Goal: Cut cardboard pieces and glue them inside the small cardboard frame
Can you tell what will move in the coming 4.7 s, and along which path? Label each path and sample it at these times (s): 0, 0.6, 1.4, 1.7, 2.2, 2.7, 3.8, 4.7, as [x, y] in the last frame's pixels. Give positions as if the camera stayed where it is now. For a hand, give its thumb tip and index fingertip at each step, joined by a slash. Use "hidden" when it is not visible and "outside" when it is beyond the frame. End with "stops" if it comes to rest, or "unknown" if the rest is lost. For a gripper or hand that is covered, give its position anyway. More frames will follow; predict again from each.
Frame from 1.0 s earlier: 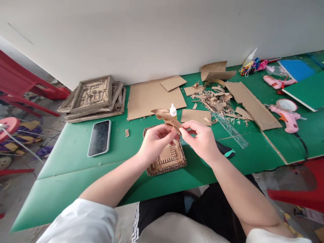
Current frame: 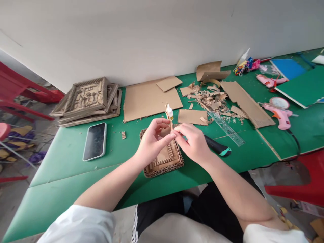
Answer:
thin torn cardboard strip: [170, 119] [140, 88] [152, 106] stops
thick corrugated cardboard rectangle: [193, 117] [193, 117] [193, 117] [193, 113] [217, 91] [214, 90] [272, 95] [276, 90]
left hand: [174, 134]/[170, 124] [137, 104]/[136, 99] [149, 101]/[148, 95] [145, 96]/[147, 92] [156, 99]/[158, 92] [201, 102]/[207, 95] [217, 88]/[238, 100] [238, 91]/[212, 83]
right hand: [175, 131]/[175, 137] [202, 119]/[201, 117] [199, 126]/[198, 114] [201, 119]/[199, 114] [226, 101]/[222, 104] [228, 107]/[225, 102] [243, 125]/[238, 122] [252, 134]/[244, 136]

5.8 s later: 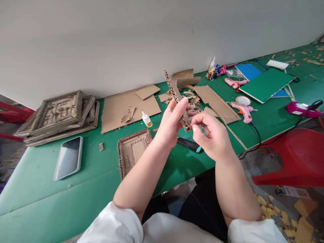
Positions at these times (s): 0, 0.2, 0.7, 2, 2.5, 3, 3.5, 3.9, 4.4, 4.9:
thick corrugated cardboard rectangle: [177, 99] [180, 100] [179, 102] [190, 108] [193, 107] [194, 110] [198, 111] [198, 119] [199, 120] [178, 92]
narrow brown paper strip: hidden hidden hidden hidden hidden [197, 122] [203, 117] [209, 110] [226, 103] [212, 111]
left hand: [182, 98]/[189, 102] [185, 98]/[192, 104] [180, 95]/[191, 101] [188, 101]/[200, 108] [189, 101]/[200, 107] [188, 103]/[196, 104] [196, 104]/[208, 113] [195, 108]/[216, 118] [194, 105]/[215, 115] [190, 107]/[172, 85]
right hand: [192, 127]/[193, 131] [192, 127]/[193, 131] [190, 129]/[186, 128] [193, 126]/[191, 128] [191, 132]/[189, 130] [204, 120]/[205, 125] [212, 113]/[210, 117] [227, 106]/[223, 110] [245, 98]/[244, 102] [210, 113]/[207, 112]

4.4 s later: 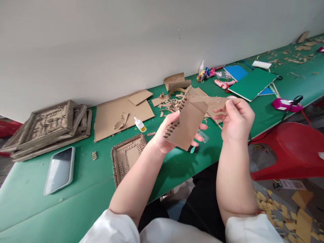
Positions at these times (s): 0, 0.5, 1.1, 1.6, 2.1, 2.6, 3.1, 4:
thick corrugated cardboard rectangle: [188, 122] [168, 96] [165, 114] [162, 115] stops
narrow brown paper strip: [212, 104] [202, 112] [201, 111] hidden hidden hidden hidden hidden
left hand: [180, 108]/[202, 116] [179, 110]/[160, 90] [178, 123]/[174, 118] [187, 140]/[187, 126] [179, 129]/[178, 116] [170, 125]/[166, 117] [171, 128]/[168, 119] [174, 135]/[171, 133]
right hand: [228, 98]/[227, 102] [200, 114]/[198, 113] [206, 116]/[204, 115] [187, 101]/[184, 96] [185, 97]/[187, 94] [183, 101]/[183, 97] [188, 100]/[187, 100] [155, 106]/[155, 102]

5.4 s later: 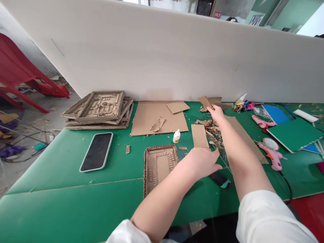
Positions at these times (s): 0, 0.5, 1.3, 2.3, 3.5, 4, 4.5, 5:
small thin cardboard piece: [206, 103] [227, 140] [239, 153] [254, 164] [251, 164] [249, 163] stops
left hand: [222, 167]/[218, 155] [217, 136]/[209, 133] [215, 149]/[213, 144] [216, 148]/[219, 148] [218, 149]/[215, 156] [219, 149]/[215, 157] [220, 150]/[215, 156] [222, 151]/[217, 157]
right hand: [208, 107]/[207, 107] [231, 141]/[222, 133] [229, 146]/[226, 141] [224, 161]/[218, 154] [222, 160]/[216, 156] [221, 159]/[215, 156] [221, 160]/[216, 159] [222, 161]/[220, 162]

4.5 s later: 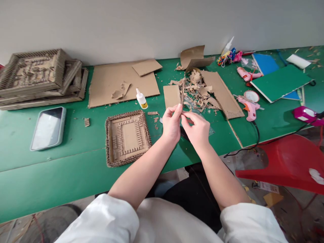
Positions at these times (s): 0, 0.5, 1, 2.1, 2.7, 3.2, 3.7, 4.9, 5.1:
small thin cardboard piece: [183, 97] [183, 97] [185, 100] [185, 101] [186, 99] [187, 102] [185, 106] [186, 110] [187, 109]
brown paper liner sheet: hidden hidden hidden [187, 110] [188, 109] [191, 108] [193, 104] [195, 107] [195, 107]
left hand: [181, 104]/[178, 113] [183, 105]/[180, 113] [182, 104]/[179, 116] [181, 105]/[184, 105] [183, 107]/[188, 105] [185, 107]/[188, 108] [185, 106]/[187, 107] [192, 112]/[191, 112] [192, 112]/[191, 111]
right hand: [184, 116]/[180, 116] [187, 117]/[185, 119] [189, 115]/[187, 117] [192, 111]/[191, 113] [186, 114]/[188, 108] [193, 109]/[198, 115] [198, 107]/[203, 110] stops

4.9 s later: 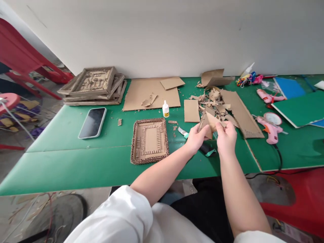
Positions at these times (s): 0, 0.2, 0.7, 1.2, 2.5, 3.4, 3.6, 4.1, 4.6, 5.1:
small thin cardboard piece: [205, 124] [205, 122] [203, 119] [205, 121] [205, 122] [208, 124] [210, 125] [207, 119] [177, 134] [148, 125]
brown paper liner sheet: [213, 122] [213, 121] [212, 120] [215, 122] [213, 121] [222, 121] [228, 121] [257, 121] [193, 124] [193, 124]
left hand: [211, 126]/[209, 125] [211, 126]/[209, 125] [208, 125]/[209, 125] [210, 128]/[211, 126] [208, 128]/[209, 128] [210, 128]/[208, 124] [213, 129]/[211, 125] [215, 129]/[201, 114] [173, 131]/[173, 124] [139, 122]/[143, 124]
right hand: [217, 123]/[218, 126] [218, 122]/[219, 126] [210, 124]/[213, 118] [209, 124]/[212, 116] [216, 120]/[214, 118] [230, 117]/[225, 116] [236, 118]/[231, 116] [269, 121]/[266, 118] [183, 126]/[182, 128] [153, 122]/[153, 124]

